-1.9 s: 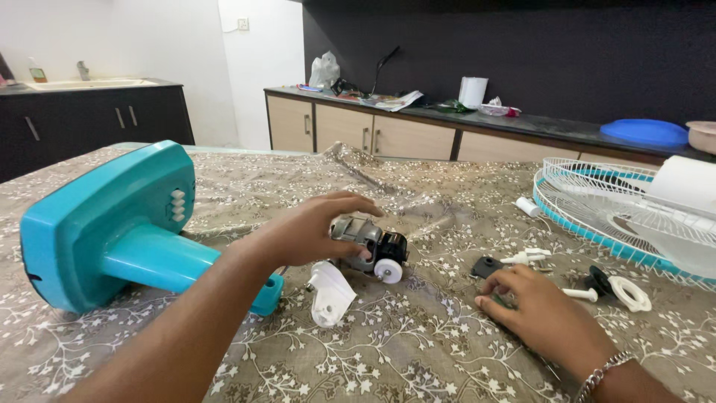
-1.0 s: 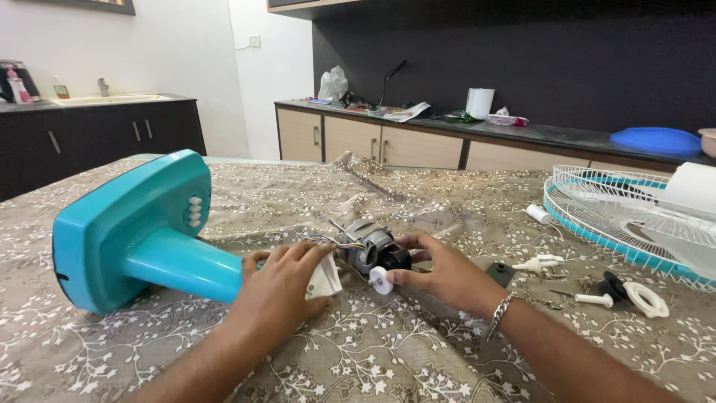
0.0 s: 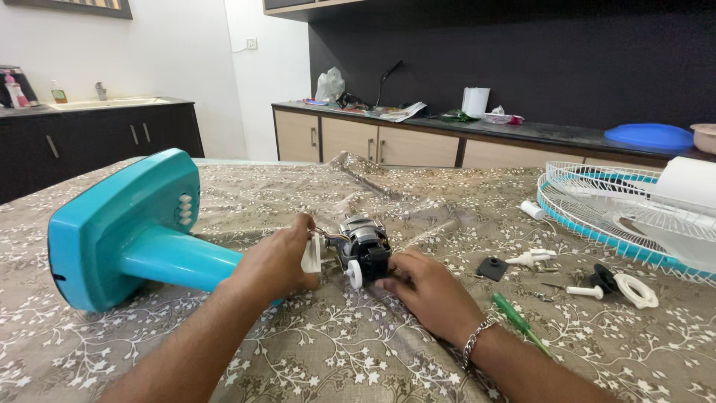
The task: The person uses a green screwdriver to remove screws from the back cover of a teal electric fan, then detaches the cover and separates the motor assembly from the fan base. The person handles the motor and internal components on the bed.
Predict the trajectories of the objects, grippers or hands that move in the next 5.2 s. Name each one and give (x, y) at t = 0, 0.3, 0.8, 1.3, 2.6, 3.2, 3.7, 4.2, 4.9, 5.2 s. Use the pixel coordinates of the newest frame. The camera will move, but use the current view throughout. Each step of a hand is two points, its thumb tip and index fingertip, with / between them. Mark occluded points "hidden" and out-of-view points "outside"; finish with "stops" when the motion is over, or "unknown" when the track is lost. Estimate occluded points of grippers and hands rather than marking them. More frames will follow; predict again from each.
white plastic neck bracket: (312, 254) (311, 256) (310, 255) (310, 255) (293, 253) stops
left hand: (312, 282)/(305, 229) (314, 282)/(301, 236) (319, 289)/(309, 221) (317, 281)/(308, 226) (372, 253)/(364, 233) (368, 295)/(351, 241) (360, 293)/(346, 236) (361, 293)/(336, 245) (362, 285)/(325, 235) (363, 284)/(341, 252)

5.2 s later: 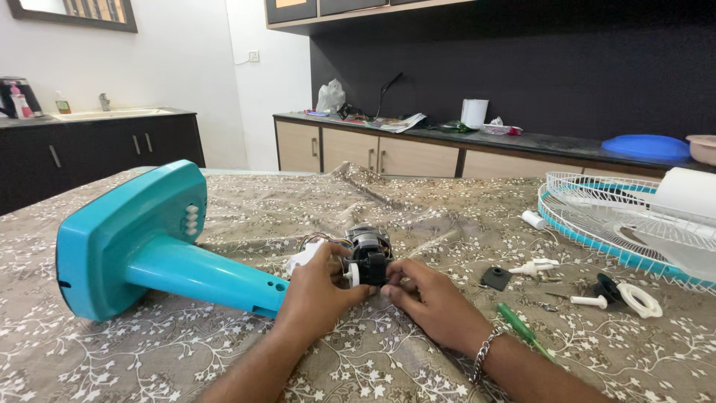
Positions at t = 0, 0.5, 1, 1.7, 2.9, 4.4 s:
left hand: (366, 293)/(345, 260) (368, 292)/(358, 258) (369, 299)/(361, 262) (362, 294)/(355, 264) (364, 307)/(355, 264) (334, 247)/(332, 223)
right hand: (385, 291)/(391, 279) (388, 287)/(392, 278) (395, 279)/(397, 276) (392, 277)/(394, 269) (392, 285)/(396, 277) (388, 282)/(392, 274)

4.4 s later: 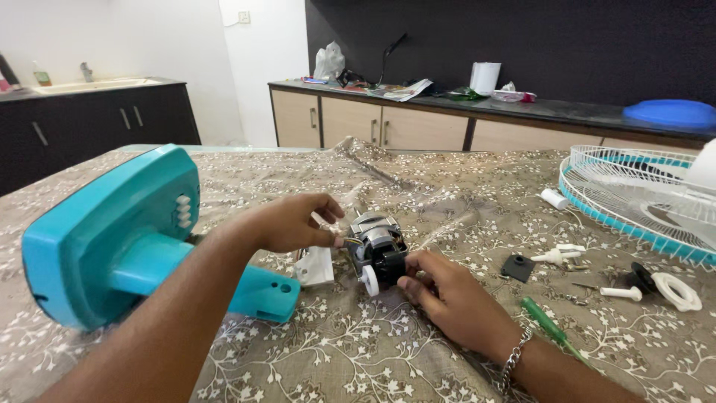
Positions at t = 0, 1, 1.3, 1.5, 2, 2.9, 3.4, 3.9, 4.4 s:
teal fan base: (132, 246) (132, 246) (132, 246) (132, 246) (132, 246) (130, 241) (133, 243) (118, 242) (133, 231)
metal fan motor with black gearbox: (378, 249) (375, 245) (377, 241) (377, 238) (365, 249) (379, 248) (379, 250) (383, 249) (384, 262)
left hand: (340, 242)/(337, 213) (335, 252)/(335, 211) (334, 217)/(315, 190) (246, 181)/(226, 179) (215, 270)/(144, 298) (224, 241)/(235, 241) (225, 246)/(232, 242) (212, 246)/(219, 236) (204, 234)/(215, 227)
right hand: (402, 282)/(406, 272) (396, 279)/(399, 273) (398, 274)/(398, 263) (395, 272)/(396, 263) (387, 284)/(390, 265) (400, 282)/(398, 271) (402, 285)/(413, 245) (390, 253)/(407, 234) (286, 221)/(283, 188)

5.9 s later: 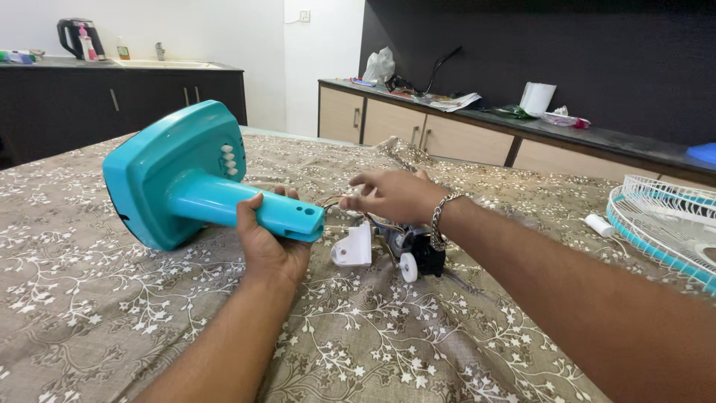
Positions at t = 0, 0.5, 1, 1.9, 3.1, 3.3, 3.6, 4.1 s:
teal fan base: (192, 186) (194, 187) (196, 186) (207, 194) (219, 186) (212, 187) stops
left hand: (256, 196)/(274, 189) (259, 195)/(274, 189) (266, 193)/(279, 194) (290, 207)/(289, 216) (298, 198)/(302, 211) (280, 201)/(271, 221) (299, 222)/(227, 214) (421, 284)/(394, 222)
right hand: (344, 205)/(351, 193) (348, 198)/(342, 194) (357, 215)/(341, 189) (396, 203)/(414, 199) (418, 213)/(425, 217) (414, 212)/(417, 223) (421, 221)/(425, 212) (416, 270)/(430, 218)

